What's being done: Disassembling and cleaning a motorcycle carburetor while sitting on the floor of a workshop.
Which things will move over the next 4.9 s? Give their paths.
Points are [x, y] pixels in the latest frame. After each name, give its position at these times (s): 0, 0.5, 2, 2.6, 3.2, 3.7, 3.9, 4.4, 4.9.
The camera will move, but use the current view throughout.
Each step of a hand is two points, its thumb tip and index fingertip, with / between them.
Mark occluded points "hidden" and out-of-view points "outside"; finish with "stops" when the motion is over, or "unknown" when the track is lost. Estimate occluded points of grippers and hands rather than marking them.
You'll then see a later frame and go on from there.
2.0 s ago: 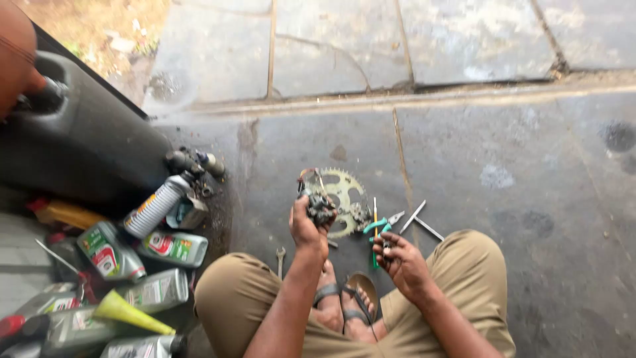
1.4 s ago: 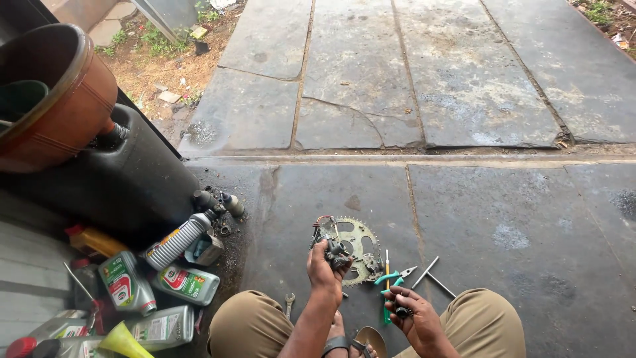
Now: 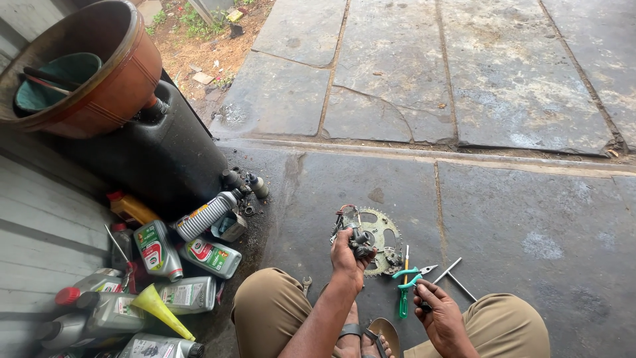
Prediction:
grey metal carburetor body: [359, 243] [357, 237] [320, 220] [308, 219] [306, 219] [308, 220] [325, 216] [346, 222] [350, 222]
throttle slide with spring and black cap: [424, 304] [420, 293] [390, 254] [372, 244] [354, 234] [365, 241] [381, 243] [399, 257] [394, 261]
left hand: [348, 230]/[353, 233] [346, 223]/[353, 226] [305, 213]/[314, 214] [292, 215]/[303, 214] [290, 213]/[302, 212] [293, 214]/[304, 213] [311, 209]/[327, 207] [333, 211]/[354, 206] [337, 211]/[357, 207]
right hand: [422, 287]/[417, 282] [423, 286]/[417, 277] [385, 259]/[385, 250] [358, 236]/[361, 240] [355, 219]/[347, 224] [367, 228]/[358, 230] [383, 230]/[373, 231] [406, 245]/[390, 240] [401, 249]/[386, 244]

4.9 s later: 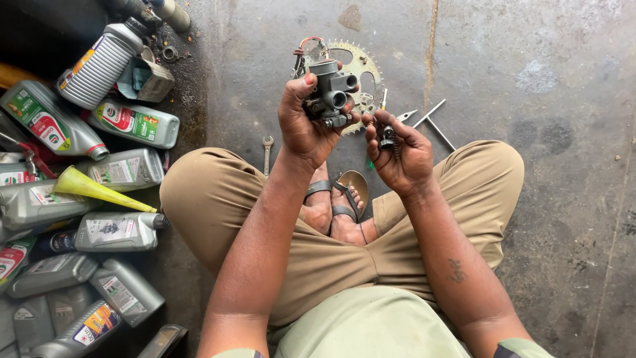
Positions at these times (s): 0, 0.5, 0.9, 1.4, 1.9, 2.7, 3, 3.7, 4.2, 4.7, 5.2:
grey metal carburetor body: [329, 93] [332, 93] [331, 95] [336, 99] [322, 157] [320, 145] outside [355, 100] [358, 96] [356, 102] [356, 102]
throttle slide with spring and black cap: [388, 137] [386, 136] [379, 137] [375, 131] [380, 134] [386, 156] outside [400, 105] [402, 110] [371, 123] [377, 127]
left hand: [307, 77]/[339, 63] [306, 77]/[337, 65] [309, 80]/[338, 66] [313, 80]/[336, 70] [289, 114]/[324, 120] [325, 143]/[295, 110] outside [346, 115]/[336, 76] [353, 113]/[331, 65] [351, 106]/[380, 108] [358, 112]/[383, 110]
right hand: [399, 120]/[379, 114] [397, 125]/[372, 108] [386, 129]/[374, 113] [369, 135]/[369, 116] [390, 120]/[376, 112] [397, 142]/[386, 138] outside [412, 91]/[400, 85] [416, 93]/[402, 88] [382, 108]/[370, 104] [365, 129]/[365, 120]

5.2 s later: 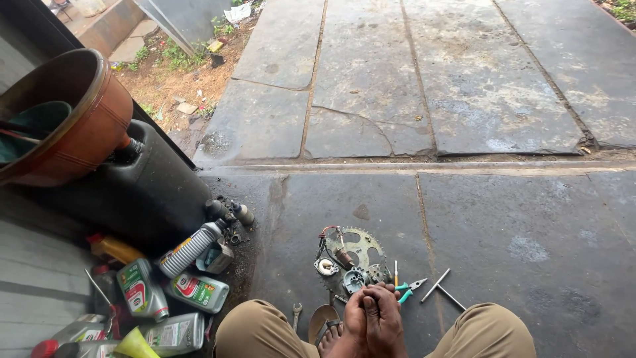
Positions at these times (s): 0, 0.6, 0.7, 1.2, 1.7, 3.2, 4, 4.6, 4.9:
throttle slide with spring and black cap: [376, 298] [380, 301] [380, 301] [376, 299] [355, 275] [360, 263] [369, 268] [376, 271] [377, 270]
left hand: [363, 288]/[381, 285] [379, 284]/[386, 286] [378, 285]/[385, 286] [370, 279]/[378, 282] [340, 261]/[357, 263] [349, 255]/[365, 256] [361, 263]/[371, 259] [368, 264]/[380, 262] [368, 264]/[377, 265]
right hand: [365, 299]/[366, 292] [385, 288]/[381, 276] [384, 288]/[380, 277] [380, 289]/[381, 279] [393, 280]/[393, 277] [356, 281]/[357, 269] [387, 269]/[390, 269] [378, 272]/[379, 262] [377, 273]/[379, 261]

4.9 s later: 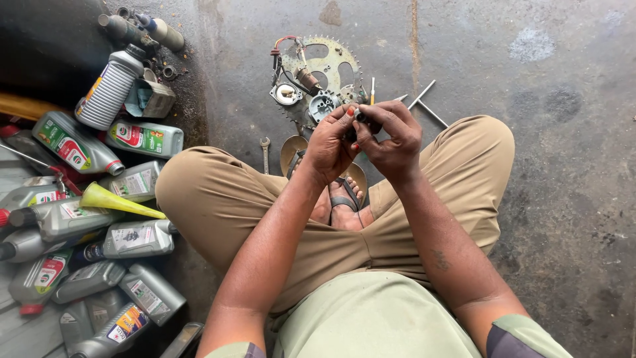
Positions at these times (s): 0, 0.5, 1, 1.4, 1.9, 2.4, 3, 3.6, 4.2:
right hand: [360, 121]/[363, 106] [366, 118]/[368, 105] [369, 120]/[370, 107] [368, 123]/[370, 104] [369, 129]/[374, 109] [375, 118]/[380, 106] [385, 117]/[388, 103] [377, 117]/[383, 110] [375, 120]/[378, 114]

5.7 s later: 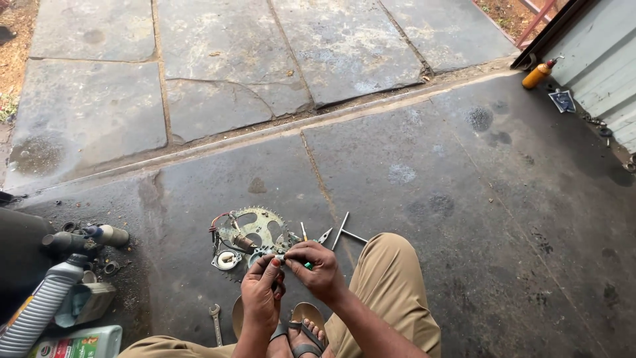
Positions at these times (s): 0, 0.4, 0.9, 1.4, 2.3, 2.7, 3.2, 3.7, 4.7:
throttle slide with spring and black cap: [279, 260] [280, 262] [288, 266] [283, 263] [285, 270] [288, 272] [295, 263] [292, 262] [297, 257]
left hand: [274, 262]/[274, 257] [274, 262]/[273, 257] [281, 264]/[282, 259] [276, 260]/[277, 256] [280, 261]/[282, 257] [285, 261]/[286, 257] [287, 260]/[286, 256] [286, 256]/[288, 255] [287, 251]/[294, 256]
right hand: [289, 263]/[287, 257] [289, 265]/[287, 260] [295, 267]/[292, 256] [295, 271]/[293, 264] [284, 298]/[288, 299] [290, 293]/[291, 293] [314, 251]/[307, 247] [301, 262]/[297, 252] [305, 257]/[304, 246]

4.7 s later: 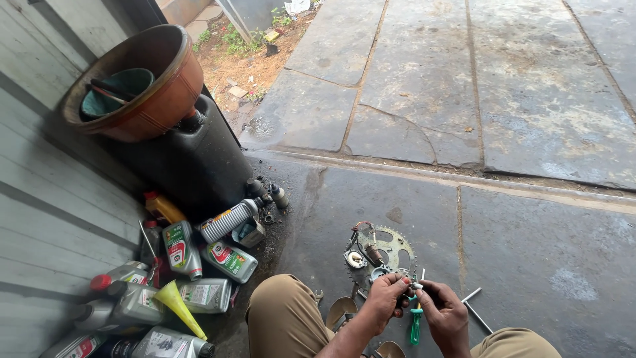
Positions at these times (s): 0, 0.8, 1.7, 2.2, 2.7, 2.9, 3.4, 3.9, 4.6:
left hand: [406, 278]/[410, 286] [406, 274]/[408, 287] [409, 278]/[411, 281] [401, 277]/[407, 282] [398, 280]/[403, 286] [392, 276]/[397, 289] [394, 283]/[397, 282] [396, 277]/[399, 286] [394, 282]/[396, 282]

